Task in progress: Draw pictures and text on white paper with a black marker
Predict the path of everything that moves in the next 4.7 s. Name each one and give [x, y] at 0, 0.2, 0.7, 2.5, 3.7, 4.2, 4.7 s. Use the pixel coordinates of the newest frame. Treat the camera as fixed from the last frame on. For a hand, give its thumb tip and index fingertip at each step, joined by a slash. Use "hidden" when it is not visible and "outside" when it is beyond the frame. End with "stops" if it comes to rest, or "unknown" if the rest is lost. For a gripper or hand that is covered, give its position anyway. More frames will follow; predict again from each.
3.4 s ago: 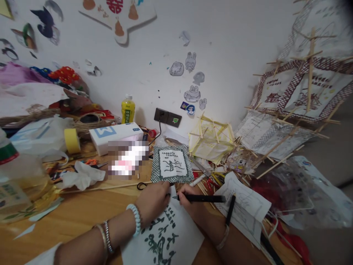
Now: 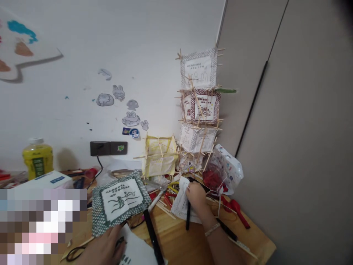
white paper with faint sketch and patterned border: [183, 202] [180, 205] [192, 217] stops
pink smartphone: hidden hidden hidden [193, 181] [203, 175] [188, 181] [193, 187]
right hand: [191, 188]/[190, 189] [183, 194]/[183, 195] [190, 185]/[194, 185] [191, 184]/[192, 178] [203, 177]/[208, 178] [186, 189]/[190, 183] [199, 193]/[199, 183]

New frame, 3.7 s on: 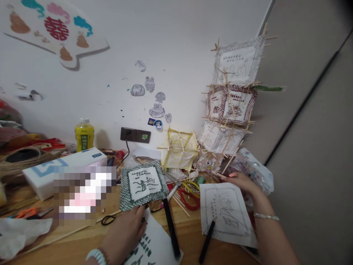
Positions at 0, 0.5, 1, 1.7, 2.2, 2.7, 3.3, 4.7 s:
pink smartphone: [223, 177] [205, 179] [209, 187] stops
right hand: [223, 179]/[229, 181] [202, 187]/[206, 182] [216, 195]/[216, 184] [213, 186]/[209, 181] [215, 187]/[212, 181] [217, 196]/[214, 184] [218, 191]/[217, 181] [213, 186]/[208, 182]

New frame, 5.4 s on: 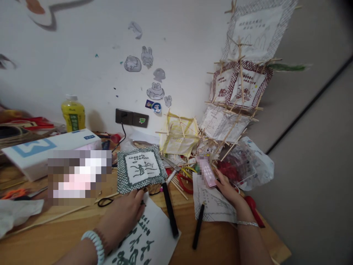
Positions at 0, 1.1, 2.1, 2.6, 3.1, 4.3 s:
right hand: [216, 179]/[213, 169] [213, 174]/[209, 167] [213, 176]/[214, 166] [209, 175]/[205, 168] [212, 173]/[209, 167] [215, 174]/[215, 165]

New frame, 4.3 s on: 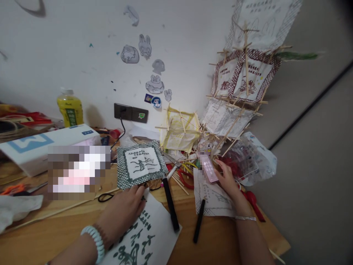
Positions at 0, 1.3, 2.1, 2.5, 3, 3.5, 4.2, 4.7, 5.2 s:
right hand: [215, 169]/[216, 160] [213, 168]/[209, 161] [211, 168]/[211, 158] [214, 165]/[215, 156] [212, 164]/[209, 156] [215, 166]/[214, 158] [218, 166]/[217, 158] [220, 166]/[218, 159] [219, 167]/[213, 168]

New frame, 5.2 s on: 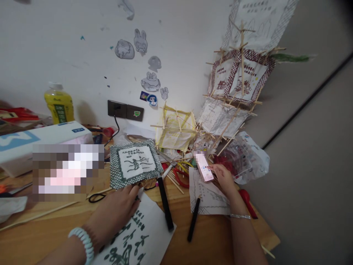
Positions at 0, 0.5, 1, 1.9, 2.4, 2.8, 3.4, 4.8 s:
right hand: [214, 166]/[208, 167] [210, 166]/[206, 164] [209, 166]/[207, 160] [211, 167]/[209, 160] [211, 167]/[209, 160] [213, 167]/[211, 160] [202, 171]/[211, 161] [201, 172]/[210, 156]

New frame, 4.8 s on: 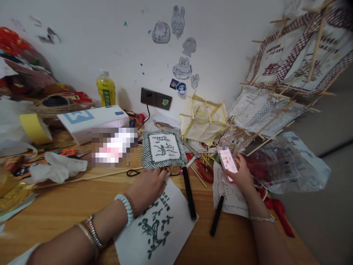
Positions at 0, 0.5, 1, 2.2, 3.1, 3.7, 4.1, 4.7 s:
right hand: [225, 168]/[238, 153] [225, 168]/[238, 153] [225, 168]/[238, 153] [198, 183]/[192, 179] [191, 187]/[185, 179] [189, 189]/[182, 181] [190, 192]/[184, 185] [219, 193]/[216, 178]

